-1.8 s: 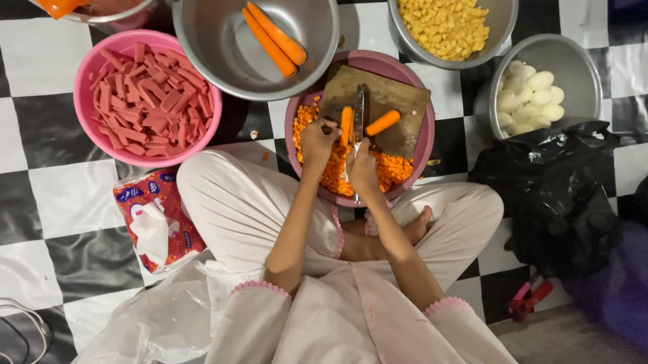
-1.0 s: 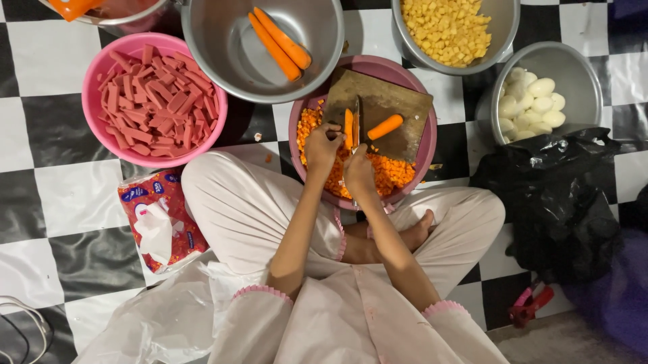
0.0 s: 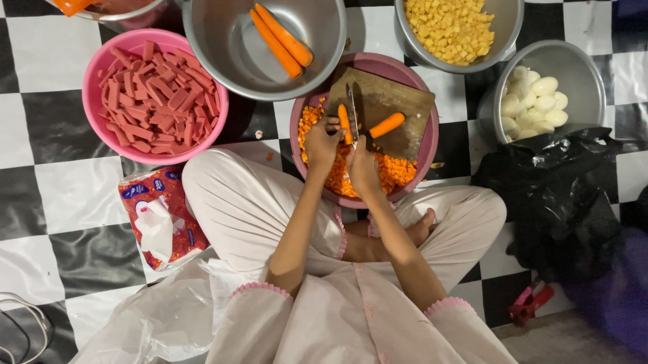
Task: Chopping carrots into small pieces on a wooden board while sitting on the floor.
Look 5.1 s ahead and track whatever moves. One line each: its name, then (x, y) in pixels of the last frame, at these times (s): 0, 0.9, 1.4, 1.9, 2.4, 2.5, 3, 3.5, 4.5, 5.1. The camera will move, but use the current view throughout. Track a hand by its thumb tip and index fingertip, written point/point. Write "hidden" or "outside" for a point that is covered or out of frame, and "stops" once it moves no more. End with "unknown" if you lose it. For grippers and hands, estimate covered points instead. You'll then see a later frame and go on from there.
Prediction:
kitchen knife: (353, 123) (350, 121) (348, 120) (346, 118) (345, 118) (345, 118) (346, 115) (344, 114) (393, 150) (391, 166)
left hand: (343, 132)/(338, 123) (343, 131)/(340, 126) (345, 132)/(343, 128) (343, 134)/(342, 129) (343, 134)/(344, 130) (345, 134)/(345, 130) (346, 133)/(344, 129) (339, 131)/(338, 127) (335, 123)/(351, 111) (343, 128)/(347, 120)
right hand: (353, 152)/(360, 139) (349, 150)/(357, 136) (355, 155)/(361, 135) (354, 158)/(358, 133) (354, 159)/(359, 133) (355, 158)/(359, 132) (354, 155)/(358, 132) (351, 153)/(355, 128) (381, 173)/(395, 158) (381, 187)/(394, 171)

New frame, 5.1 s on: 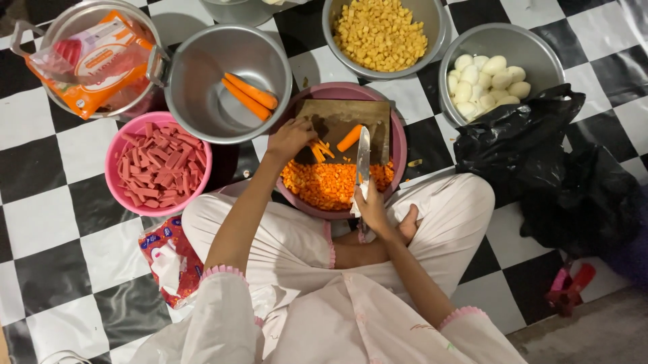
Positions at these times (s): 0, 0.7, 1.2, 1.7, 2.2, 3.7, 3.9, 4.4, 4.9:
kitchen knife: (362, 167) (323, 163) (313, 151) (316, 151) (317, 149) (347, 148) (342, 143) (335, 141) (336, 143)
split carrot piece: (319, 151) (305, 151) (307, 150) (307, 150) (310, 148) (318, 147) (321, 147) (326, 147) (322, 144)
left hand: (312, 146)/(314, 139) (310, 160)/(302, 156) (306, 160)/(304, 157) (317, 116)/(316, 106) (319, 113)/(316, 98) (309, 148)/(315, 142) (313, 154)/(321, 143) (312, 160)/(321, 138) (312, 151)/(319, 145)
right hand: (357, 187)/(369, 171) (327, 186)/(334, 176) (321, 177)/(328, 164) (327, 176)/(328, 158) (324, 170)/(327, 158) (345, 169)/(355, 159) (350, 169)/(354, 160) (344, 166)/(347, 155) (344, 170)/(348, 155)

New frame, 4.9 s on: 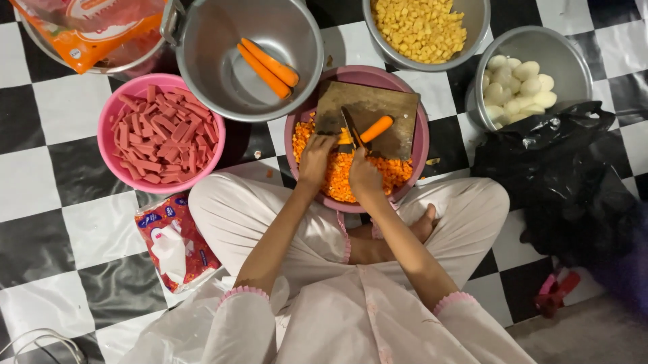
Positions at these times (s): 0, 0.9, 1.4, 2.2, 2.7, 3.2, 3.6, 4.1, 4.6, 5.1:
kitchen knife: (354, 138) (349, 138) (351, 140) (345, 130) (341, 131) (339, 133) (337, 136) (337, 145) (336, 136) (330, 140)
split carrot piece: (342, 139) (339, 140) (339, 139) (337, 139) (333, 139) (331, 141) (331, 142) (330, 147) (328, 146) (322, 151)
left hand: (331, 146)/(339, 139) (330, 146)/(333, 151) (328, 149)/(332, 149) (325, 146)/(329, 150) (324, 147)/(327, 151) (324, 145)/(329, 152) (324, 148)/(329, 148) (323, 152)/(325, 152) stops
right hand: (360, 168)/(365, 151) (360, 164)/(363, 151) (361, 169)/(364, 154) (353, 158)/(358, 141) (349, 159)/(355, 143) (348, 160)/(353, 145) (347, 168)/(351, 150) (349, 177)/(354, 158) (347, 164)/(352, 145) (342, 172)/(346, 154)

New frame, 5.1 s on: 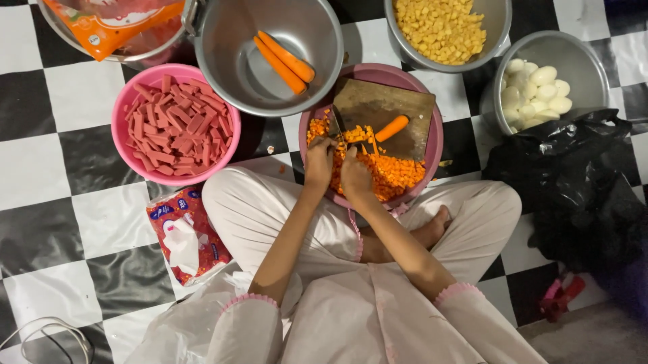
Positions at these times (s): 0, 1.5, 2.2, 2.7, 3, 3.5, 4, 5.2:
kitchen knife: (341, 136) (421, 165) (421, 169) (421, 169) (421, 168) (417, 170) (396, 151) (370, 131)
thin carrot stick: (375, 147) hidden (352, 134) (359, 137) (362, 138) hidden hidden (360, 141)
left hand: (332, 144)/(334, 144) (386, 153)/(375, 151) (338, 142)/(338, 142) (344, 157)/(353, 147) (360, 139)/(363, 138) (361, 149)/(362, 148) (364, 163)/(364, 163) (349, 145)/(346, 145)
right hand: (352, 169)/(356, 151) (412, 183)/(425, 174) (414, 191)/(428, 179) (414, 191)/(427, 181) (413, 191)/(422, 184) (411, 190)/(418, 185) (395, 175)/(403, 164) (374, 158)/(380, 146)

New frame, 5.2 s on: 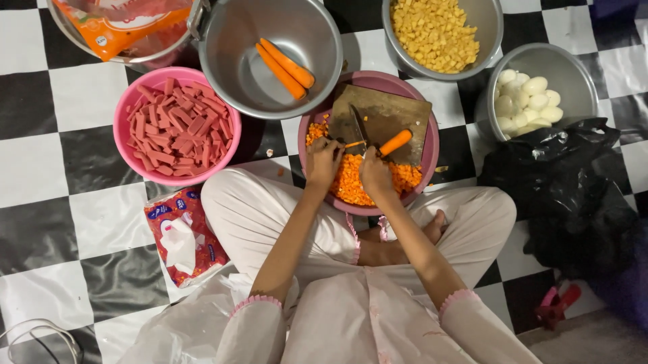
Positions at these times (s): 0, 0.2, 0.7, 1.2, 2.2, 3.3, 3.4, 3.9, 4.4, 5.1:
kitchen knife: (363, 135) (365, 141) (362, 130) (360, 129) (351, 132) (407, 173) (411, 175) (418, 176) (418, 180) (410, 182)
thick carrot half: (395, 143) (395, 143) (395, 143) (395, 143) (395, 143) (395, 143) (395, 143) (401, 141) (370, 136) (374, 146)
left hand: (343, 149)/(340, 149) (344, 149)/(340, 149) (343, 150)/(341, 150) (344, 150)/(343, 152) (339, 149)/(341, 148) (375, 157)/(369, 153) (360, 155)/(356, 153) (404, 142)/(395, 129) (379, 145)/(376, 129) (383, 153)/(380, 138)
right hand: (367, 162)/(373, 150) (368, 170)/(376, 157) (368, 156)/(374, 142) (365, 154)/(370, 141) (356, 155)/(363, 146) (395, 193)/(406, 185) (398, 194)/(409, 185) (405, 192)/(413, 184) (408, 192)/(409, 189) (400, 196)/(402, 199)

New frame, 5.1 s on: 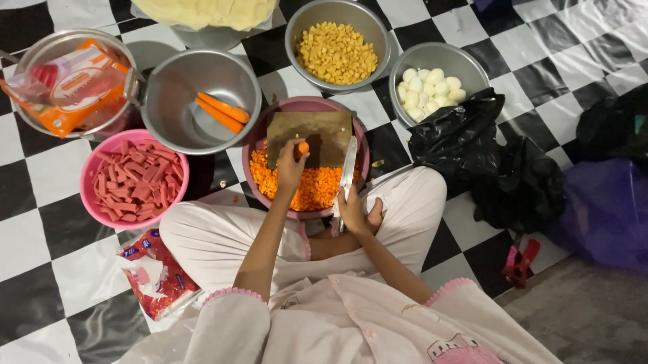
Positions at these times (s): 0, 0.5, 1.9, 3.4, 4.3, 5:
kitchen knife: (347, 174) (329, 163) (311, 156) (299, 147) (307, 150) (301, 151)
left hand: (308, 152)/(302, 140) (315, 154)/(306, 150) (294, 159)/(293, 148) (298, 149)/(295, 153) (295, 152)/(298, 169) (303, 156)/(297, 156)
right hand: (341, 189)/(345, 191) (328, 180)/(333, 168) (318, 176)/(320, 163) (320, 164)/(316, 158) (323, 169)/(323, 167) (317, 168)/(315, 165)

